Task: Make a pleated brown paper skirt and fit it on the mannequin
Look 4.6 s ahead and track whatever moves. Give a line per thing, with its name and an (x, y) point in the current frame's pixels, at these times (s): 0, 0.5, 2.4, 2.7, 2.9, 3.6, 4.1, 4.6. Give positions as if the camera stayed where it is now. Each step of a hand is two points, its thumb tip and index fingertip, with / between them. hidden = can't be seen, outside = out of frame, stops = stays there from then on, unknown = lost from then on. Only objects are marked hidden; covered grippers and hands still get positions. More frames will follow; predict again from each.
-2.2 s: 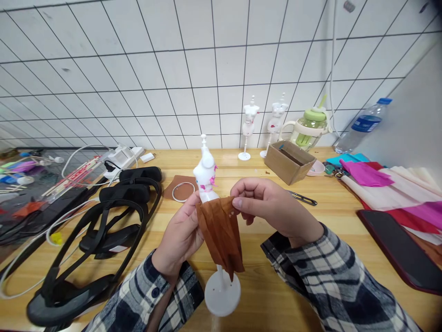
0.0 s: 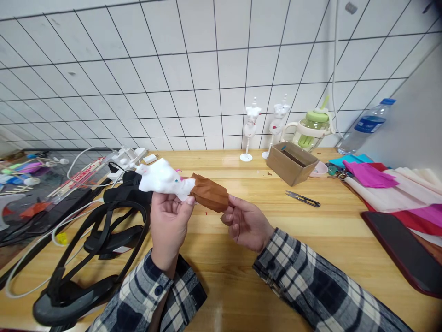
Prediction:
white miniature mannequin with pink marks: (174, 184) (180, 187) hidden (235, 286) (233, 289) (234, 282) (236, 289) (203, 251)
pleated brown paper skirt: (210, 194) (217, 197) (244, 220) (253, 226) (255, 229) (259, 226) (259, 231) (251, 223)
right hand: (227, 196)/(222, 198) (233, 203)/(228, 202) (255, 178)/(247, 199) (254, 203)/(256, 211) (263, 204)/(261, 209) (266, 195)/(240, 192) (272, 211)/(238, 190) (270, 205)/(240, 182)

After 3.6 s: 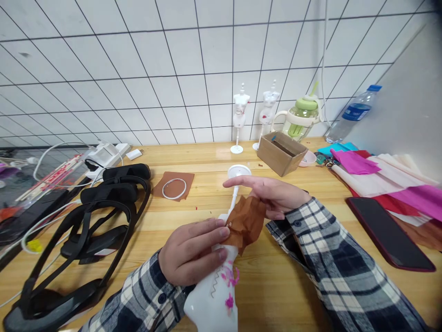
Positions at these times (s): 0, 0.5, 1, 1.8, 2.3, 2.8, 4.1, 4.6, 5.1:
white miniature mannequin with pink marks: (221, 279) (222, 286) (188, 250) (177, 203) (184, 194) (169, 187) (169, 203) (176, 203) (182, 203)
pleated brown paper skirt: (246, 220) (246, 225) (238, 217) (219, 194) (221, 199) (204, 189) (204, 186) (210, 193) (215, 195)
left hand: (217, 257)/(228, 262) (223, 266)/(229, 272) (207, 234)/(200, 226) (201, 207)/(186, 192) (203, 206)/(188, 188) (190, 197)/(175, 182) (191, 199)/(179, 188) (199, 201)/(192, 191) (203, 204)/(200, 197)
right hand: (253, 188)/(228, 186) (259, 204)/(226, 183) (257, 197)/(227, 175) (235, 187)/(228, 166) (224, 190)/(225, 169) (222, 197)/(216, 189) (214, 202)/(213, 200) (213, 209)/(214, 213) (212, 212)/(210, 215)

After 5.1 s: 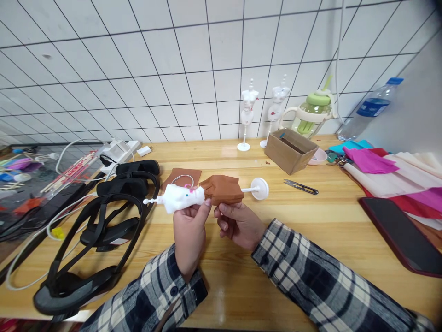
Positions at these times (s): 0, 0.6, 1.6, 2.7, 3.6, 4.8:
white miniature mannequin with pink marks: (190, 197) (127, 167) (177, 170) (168, 183) (179, 186) (187, 190)
pleated brown paper skirt: (222, 190) (172, 182) (200, 190) (195, 196) (210, 201) (215, 208)
left hand: (211, 198)/(207, 192) (148, 183)/(140, 170) (179, 184)/(170, 166) (182, 184)/(166, 166) (196, 189)/(180, 170) (203, 196)/(188, 174)
right hand: (219, 206)/(217, 209) outside (228, 203)/(228, 207) (213, 220)/(210, 216) (223, 207)/(220, 200) (234, 194)/(235, 188)

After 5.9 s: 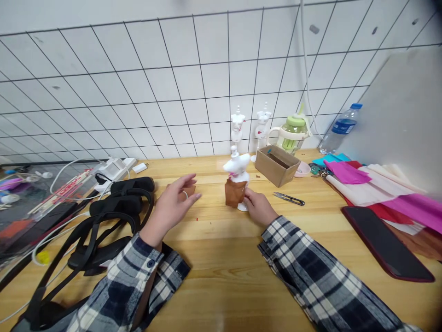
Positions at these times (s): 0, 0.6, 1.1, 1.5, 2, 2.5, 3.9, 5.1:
white miniature mannequin with pink marks: (238, 174) (251, 154) stops
pleated brown paper skirt: (235, 193) (245, 174) stops
flat brown paper sheet: hidden (197, 201) (211, 218) (213, 215) (225, 216) (215, 230) (209, 226) (210, 224)
thin white tape ring: (184, 195) (196, 199) (205, 199) (191, 197) stops
black thread snips: (289, 198) (289, 198) (289, 198) (289, 198) (289, 198) (289, 198) (243, 227) (238, 225)
left hand: (200, 194)/(195, 175) (198, 207)/(196, 210) (203, 203)/(203, 206) (193, 200)/(191, 195) (222, 230)/(224, 207) (211, 228)/(215, 224) (206, 227)/(211, 204) (208, 225)/(211, 198)
right hand: (242, 199)/(237, 198) (247, 189)/(243, 182) (211, 236)/(213, 225) (218, 217)/(216, 220) (236, 199)/(232, 195) (288, 185)/(286, 188) (241, 217)/(249, 236) (237, 217)/(244, 234)

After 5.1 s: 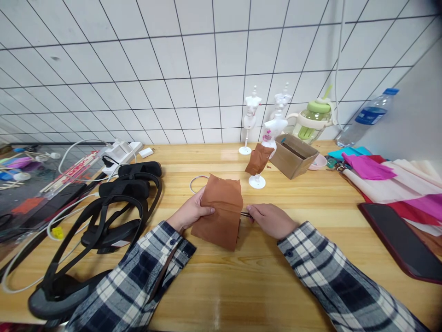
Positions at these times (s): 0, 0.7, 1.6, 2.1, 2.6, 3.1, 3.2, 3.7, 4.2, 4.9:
left hand: (218, 212)/(220, 186) (220, 212)/(221, 186) (221, 210)/(218, 183) (221, 210)/(216, 181) (222, 211)/(213, 177) (223, 211)/(210, 176) (224, 210)/(212, 177) (214, 208)/(211, 213) (219, 211)/(228, 205) (218, 218)/(226, 204)

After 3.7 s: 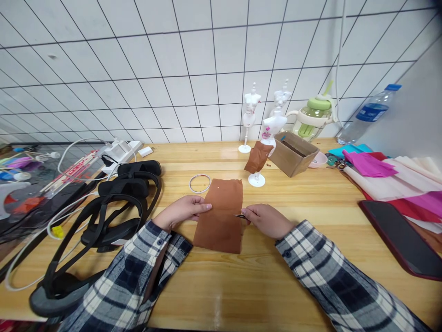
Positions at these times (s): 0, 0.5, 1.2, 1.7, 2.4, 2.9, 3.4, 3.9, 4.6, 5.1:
black thread snips: (243, 217) (244, 214) (252, 213) (250, 214) (250, 211) (252, 211) (250, 210) (248, 209) stops
left hand: (213, 207)/(210, 211) (218, 209)/(227, 203) (217, 216)/(225, 202) (220, 212)/(228, 200) (220, 202)/(222, 191) (220, 201)/(224, 194) (220, 202)/(224, 191) (221, 203)/(226, 191) (225, 215)/(227, 191) (226, 214)/(227, 190)
right hand: (241, 209)/(248, 225) (245, 205)/(255, 222) (250, 200)/(260, 224) (251, 202)/(260, 220) (250, 199)/(258, 221) (253, 197)/(261, 219) (252, 198)/(260, 215) (249, 200)/(256, 214) stops

